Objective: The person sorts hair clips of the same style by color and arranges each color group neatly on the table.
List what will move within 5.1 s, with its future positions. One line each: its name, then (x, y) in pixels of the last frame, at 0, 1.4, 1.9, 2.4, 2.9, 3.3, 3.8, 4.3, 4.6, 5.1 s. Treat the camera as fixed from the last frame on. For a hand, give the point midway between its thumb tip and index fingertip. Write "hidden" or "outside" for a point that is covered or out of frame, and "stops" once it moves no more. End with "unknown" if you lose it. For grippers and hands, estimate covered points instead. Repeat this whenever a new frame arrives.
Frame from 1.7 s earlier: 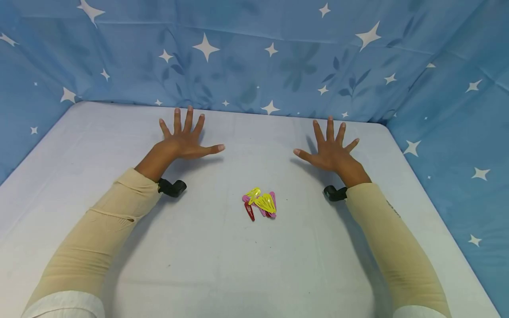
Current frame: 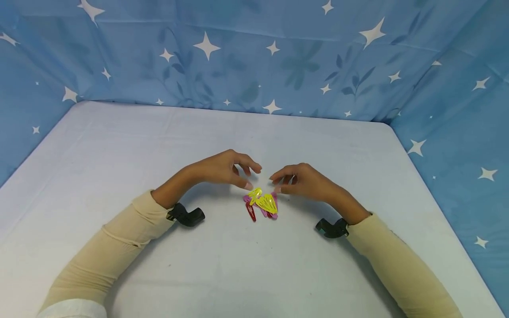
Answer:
yellow snap hair clip: (257, 193) (257, 194) (259, 196) (260, 191) (252, 180) (251, 168) (250, 164) (252, 155) (252, 151) (256, 148)
yellow snap hair clip: hidden (268, 196) (271, 191) (275, 186) (277, 183) (279, 176) (277, 165) (271, 153) (267, 152) (264, 147)
left hand: (260, 179) (261, 198) (259, 194) (259, 185) (257, 172) (257, 163) (257, 157) (256, 148) (257, 143) (260, 142)
right hand: (277, 187) (275, 198) (279, 189) (279, 183) (279, 178) (280, 171) (279, 160) (274, 147) (272, 145) (268, 142)

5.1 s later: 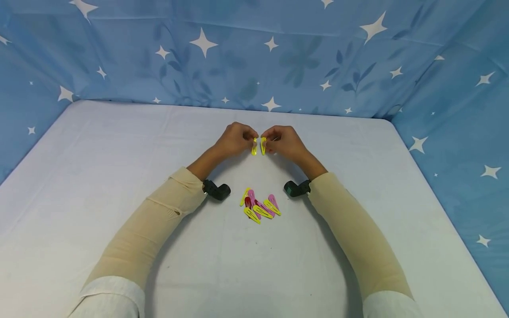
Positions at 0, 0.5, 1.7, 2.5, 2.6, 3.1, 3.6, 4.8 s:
yellow snap hair clip: (272, 208) (272, 208) (272, 208) (272, 208) (272, 208) (272, 208) (270, 205) (273, 187)
right hand: (267, 140) (265, 141) (265, 141) (269, 191) (270, 194) (272, 204) (271, 205) (274, 183)

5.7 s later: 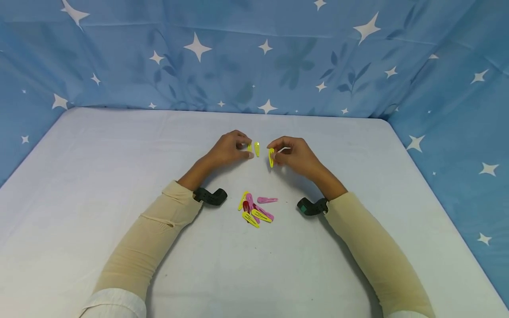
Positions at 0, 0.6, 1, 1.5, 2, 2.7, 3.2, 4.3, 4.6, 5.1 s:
yellow snap hair clip: (271, 158) (268, 151) (265, 148) stops
right hand: (274, 153) (271, 145) (269, 142) (268, 144) (267, 144) (269, 140) (270, 139) (268, 168) (264, 180) (255, 195)

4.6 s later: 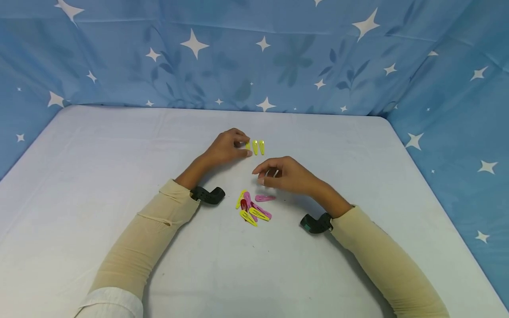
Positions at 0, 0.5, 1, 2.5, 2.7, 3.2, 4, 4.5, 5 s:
yellow snap hair clip: (240, 199) (240, 199) (240, 199) (250, 185) (252, 182) (262, 169) (272, 149) stops
right hand: (262, 178) (253, 193) (244, 194) (251, 177) (253, 175) (264, 163) (273, 143) stops

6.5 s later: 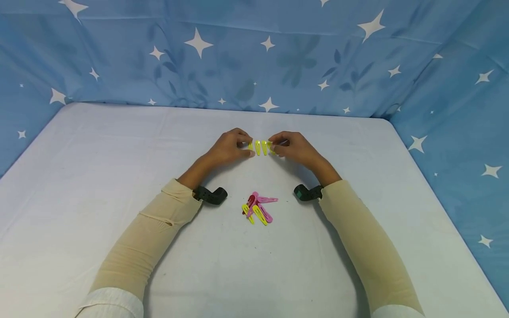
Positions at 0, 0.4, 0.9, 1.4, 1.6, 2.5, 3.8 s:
yellow snap hair clip: (260, 215) (260, 215) (260, 215) (260, 215) (260, 215) (260, 212) (277, 169)
right hand: (274, 144) (279, 148) (279, 160) (268, 180) (262, 192) (261, 211) (278, 164)

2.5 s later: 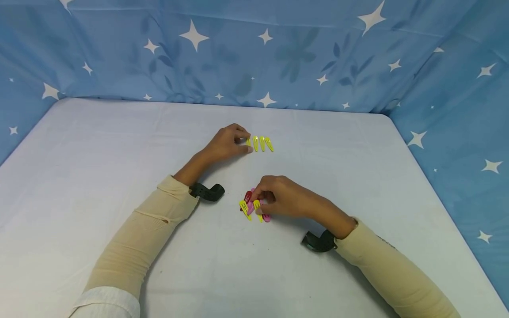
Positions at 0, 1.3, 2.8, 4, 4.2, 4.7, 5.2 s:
yellow snap hair clip: (258, 209) (275, 166) (276, 145) stops
right hand: (259, 209) (276, 161) (278, 138) (276, 139) (270, 148) (257, 178) (245, 203)

